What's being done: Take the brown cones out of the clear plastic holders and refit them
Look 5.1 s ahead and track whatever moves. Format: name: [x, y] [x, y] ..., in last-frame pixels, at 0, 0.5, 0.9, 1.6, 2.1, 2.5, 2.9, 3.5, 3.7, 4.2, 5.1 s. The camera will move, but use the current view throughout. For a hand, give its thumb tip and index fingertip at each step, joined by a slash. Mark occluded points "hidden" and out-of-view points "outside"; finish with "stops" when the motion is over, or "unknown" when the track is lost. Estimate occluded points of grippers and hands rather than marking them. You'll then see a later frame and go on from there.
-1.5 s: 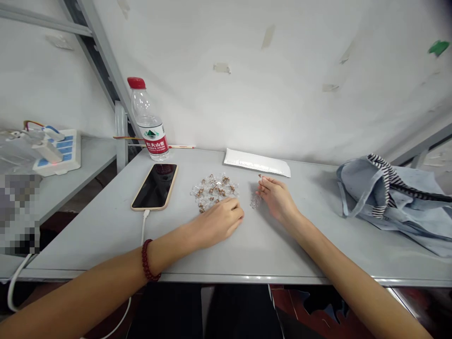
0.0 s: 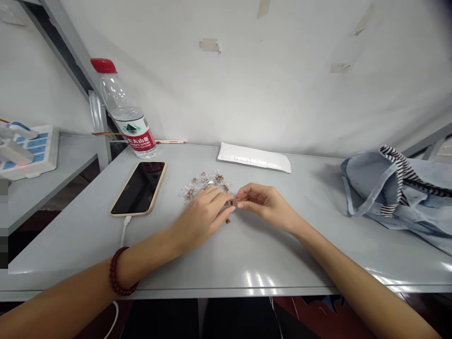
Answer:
clear plastic holder: [234, 202] [248, 190] hidden hidden hidden hidden hidden hidden hidden hidden hidden
clear plastic holder: hidden hidden hidden hidden [225, 200] [232, 204] [233, 203] [231, 207] [237, 196] hidden hidden
left hand: [230, 206]/[233, 203] [228, 210]/[228, 214] [229, 218]/[232, 217] [208, 218]/[218, 215] [221, 212]/[223, 212] [231, 206]/[232, 206] [230, 204]/[231, 211] [227, 208]/[229, 213] [224, 210]/[226, 213] [235, 223]/[237, 218] [231, 228]/[232, 230]
right hand: [239, 204]/[237, 202] [250, 191]/[249, 193] [252, 188]/[250, 189] [250, 186]/[249, 192] [235, 201]/[226, 201] [233, 204]/[224, 205] [234, 206]/[236, 208] [233, 210]/[235, 212] [242, 198]/[242, 200] [252, 185]/[251, 188] [232, 197]/[229, 188]

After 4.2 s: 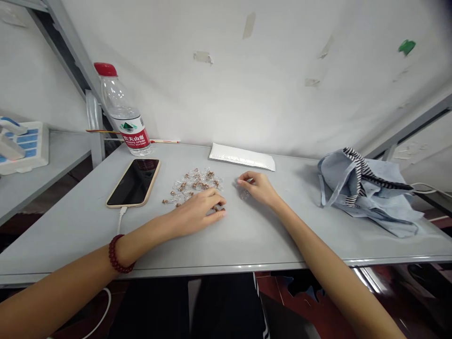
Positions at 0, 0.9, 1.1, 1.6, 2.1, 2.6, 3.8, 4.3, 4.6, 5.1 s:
clear plastic holder: hidden hidden [221, 183] [221, 189] [221, 193] [244, 176] hidden hidden hidden hidden
clear plastic holder: hidden hidden hidden hidden hidden hidden [225, 185] [216, 191] [219, 196] [216, 199]
left hand: [224, 211]/[226, 208] [221, 216]/[222, 219] [222, 215]/[223, 219] [218, 193]/[216, 197] [219, 196]/[216, 204] [220, 205]/[221, 209] [226, 216]/[230, 216] [211, 189]/[215, 194] [211, 194]/[217, 198] [210, 198]/[214, 203]
right hand: [240, 179]/[240, 183] [222, 190]/[219, 183] [227, 186]/[220, 185] [229, 190]/[221, 191] [228, 194]/[220, 197] [246, 176]/[244, 176] [229, 186]/[226, 185] [222, 195]/[217, 198] [228, 199]/[223, 205] [228, 206]/[216, 206]

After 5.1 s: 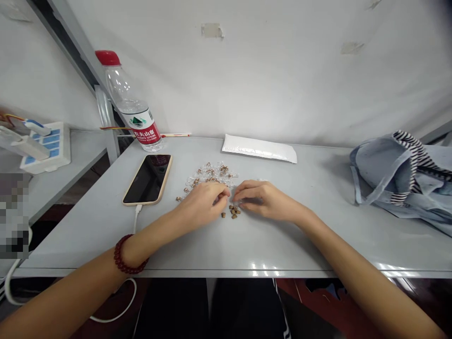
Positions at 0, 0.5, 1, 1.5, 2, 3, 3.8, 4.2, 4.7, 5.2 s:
clear plastic holder: [231, 197] [234, 200] [249, 185] [263, 172] hidden hidden hidden hidden hidden hidden
clear plastic holder: hidden hidden hidden hidden hidden [238, 190] [238, 195] [242, 196] [261, 175] hidden
left hand: [225, 196]/[229, 202] [231, 204]/[230, 208] [231, 204]/[228, 209] [233, 203]/[232, 206] [245, 220]/[248, 213] [234, 190]/[234, 195] [236, 198]/[233, 206] [240, 197]/[236, 212] [235, 200]/[227, 213] [229, 191]/[225, 200]
right hand: [244, 205]/[231, 205] [242, 203]/[234, 203] [239, 204]/[240, 209] [266, 176]/[263, 177] [256, 175]/[251, 179] [246, 191]/[238, 191] [248, 194]/[238, 197] [250, 196]/[240, 199] [265, 175]/[260, 175] [257, 176]/[252, 178]

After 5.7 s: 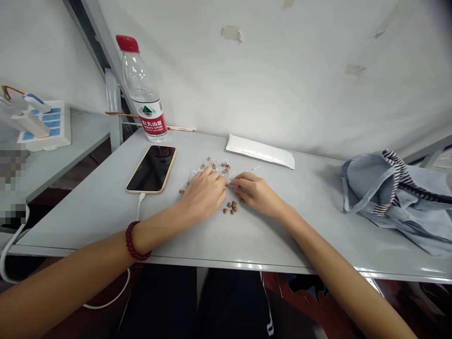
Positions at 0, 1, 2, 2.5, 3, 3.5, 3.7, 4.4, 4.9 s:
left hand: [224, 187]/[223, 189] [231, 193]/[231, 195] [235, 181]/[233, 182] [238, 193]/[237, 198] [212, 156]/[208, 171] [220, 177]/[216, 187] [218, 175]/[214, 187] [224, 185]/[223, 187] [228, 189]/[224, 193]
right hand: [238, 189]/[228, 187] [257, 178]/[249, 179] [241, 182]/[233, 179] [260, 173]/[254, 175] [259, 176]/[255, 177] [243, 173]/[240, 176] [223, 186]/[225, 179] [233, 188]/[230, 190] [234, 190]/[233, 193]

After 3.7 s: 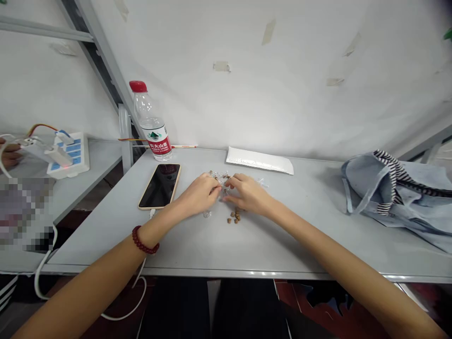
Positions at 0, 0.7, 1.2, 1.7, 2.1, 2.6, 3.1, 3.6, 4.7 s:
clear plastic holder: hidden hidden hidden hidden hidden hidden hidden [225, 197] [236, 199]
left hand: [220, 188]/[217, 199] [227, 196]/[227, 199] [231, 200]/[227, 204] [232, 200]/[228, 204] [240, 206]/[239, 208] [203, 207]/[205, 207] [207, 211]/[208, 214] [225, 201]/[224, 203] [232, 201]/[231, 203]
right hand: [226, 197]/[227, 191] [236, 199]/[233, 200] [237, 201]/[236, 203] [246, 197]/[244, 199] [260, 192]/[259, 193] [257, 187]/[253, 185] [260, 185]/[258, 189] [267, 164]/[261, 178] [256, 201]/[250, 194]

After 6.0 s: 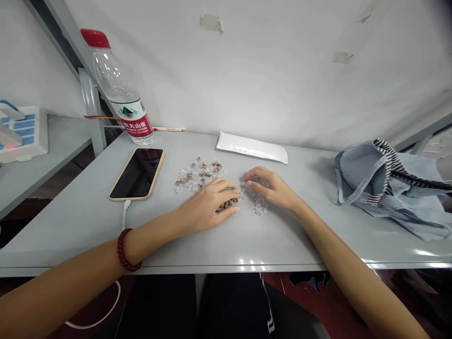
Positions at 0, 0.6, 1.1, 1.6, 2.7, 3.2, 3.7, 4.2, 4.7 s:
clear plastic holder: hidden hidden hidden hidden [229, 196] [248, 179] hidden hidden hidden
left hand: [237, 208]/[241, 202] [225, 190]/[229, 187] [203, 189]/[204, 193] unknown
right hand: [248, 184]/[244, 184] [247, 192]/[239, 193] [253, 178]/[243, 183] [255, 177]/[244, 181] [231, 202]/[225, 197] [253, 181]/[245, 179] [253, 187]/[250, 187] [245, 188]/[237, 182] [240, 193]/[234, 194]

